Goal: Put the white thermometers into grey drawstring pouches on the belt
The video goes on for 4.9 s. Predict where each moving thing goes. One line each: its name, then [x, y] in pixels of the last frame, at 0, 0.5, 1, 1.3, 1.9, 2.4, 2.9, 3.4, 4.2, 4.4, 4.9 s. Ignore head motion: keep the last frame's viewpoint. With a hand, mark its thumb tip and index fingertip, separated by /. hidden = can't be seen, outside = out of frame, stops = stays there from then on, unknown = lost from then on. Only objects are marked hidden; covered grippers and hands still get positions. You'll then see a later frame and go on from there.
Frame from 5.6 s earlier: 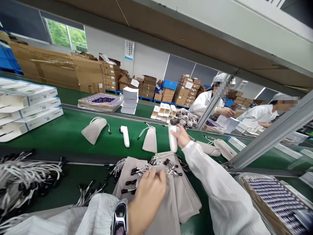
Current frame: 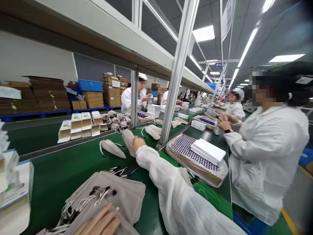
grey drawstring pouch: [129, 142] [137, 144] stops
right hand: [132, 144]/[136, 138] [86, 152]/[90, 140] outside/[46, 223] [70, 198]/[71, 193] [73, 214]/[81, 197] [94, 200]/[94, 187] [73, 212]/[74, 197] outside outside outside outside

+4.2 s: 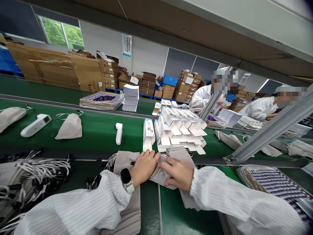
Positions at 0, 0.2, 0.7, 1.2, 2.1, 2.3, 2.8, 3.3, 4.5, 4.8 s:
white thermometer: [119, 133] [119, 133] [119, 133] [137, 135] [170, 133] hidden hidden hidden hidden hidden
grey drawstring pouch: [160, 174] [160, 173] [161, 190] [161, 190] [160, 174] [152, 176] [153, 174] [160, 183] [245, 141] [245, 141]
left hand: [156, 160]/[160, 157] [156, 160]/[160, 156] [157, 160]/[158, 158] [156, 162]/[161, 157] [167, 155]/[162, 158] [161, 146]/[160, 149] [156, 141]/[153, 145] [161, 143]/[161, 158] [152, 166]/[156, 165] [151, 165]/[157, 162]
right hand: [166, 183]/[159, 166] [167, 175]/[160, 166] [146, 220]/[154, 210] [139, 129]/[137, 124] [171, 129]/[171, 119] [162, 144]/[160, 148] [165, 134]/[165, 148] [166, 192]/[149, 170] [160, 149]/[157, 145] [160, 155]/[157, 155]

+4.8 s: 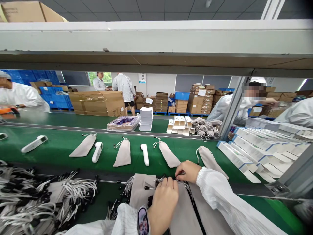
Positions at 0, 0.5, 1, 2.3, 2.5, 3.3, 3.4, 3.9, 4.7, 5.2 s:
grey drawstring pouch: [186, 212] [186, 212] [184, 203] [179, 199] [170, 199] [161, 198] [163, 200] [174, 214] [244, 161] [244, 161]
white thermometer: [97, 152] [97, 152] [97, 152] [97, 152] [97, 152] [97, 152] [97, 152] [97, 152] [97, 152] [176, 147]
left hand: [169, 191]/[175, 187] [172, 198]/[178, 203] [182, 192]/[180, 194] [176, 167]/[180, 170] [174, 164]/[177, 169] [168, 162]/[168, 168] [167, 164]/[165, 169] [179, 170]/[182, 185] [170, 193]/[176, 194] [170, 193]/[175, 195]
right hand: [178, 178]/[176, 178] [168, 167]/[169, 167] unknown

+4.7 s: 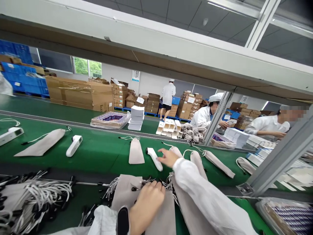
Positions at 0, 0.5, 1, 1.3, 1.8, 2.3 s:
white thermometer: [155, 159] [168, 150] [173, 161] [174, 159] hidden hidden
grey drawstring pouch: [164, 215] [164, 215] [163, 205] [163, 202] [155, 196] [180, 196]
left hand: [155, 195]/[162, 197] [155, 196]/[160, 198] [166, 183]/[163, 190] [167, 178]/[164, 187] [160, 166]/[159, 176] [166, 178]/[155, 199]
right hand: [158, 160]/[159, 153] [167, 149]/[172, 138] [173, 154]/[178, 141] [178, 148]/[182, 143] [163, 166]/[159, 179] [185, 145]/[184, 149]

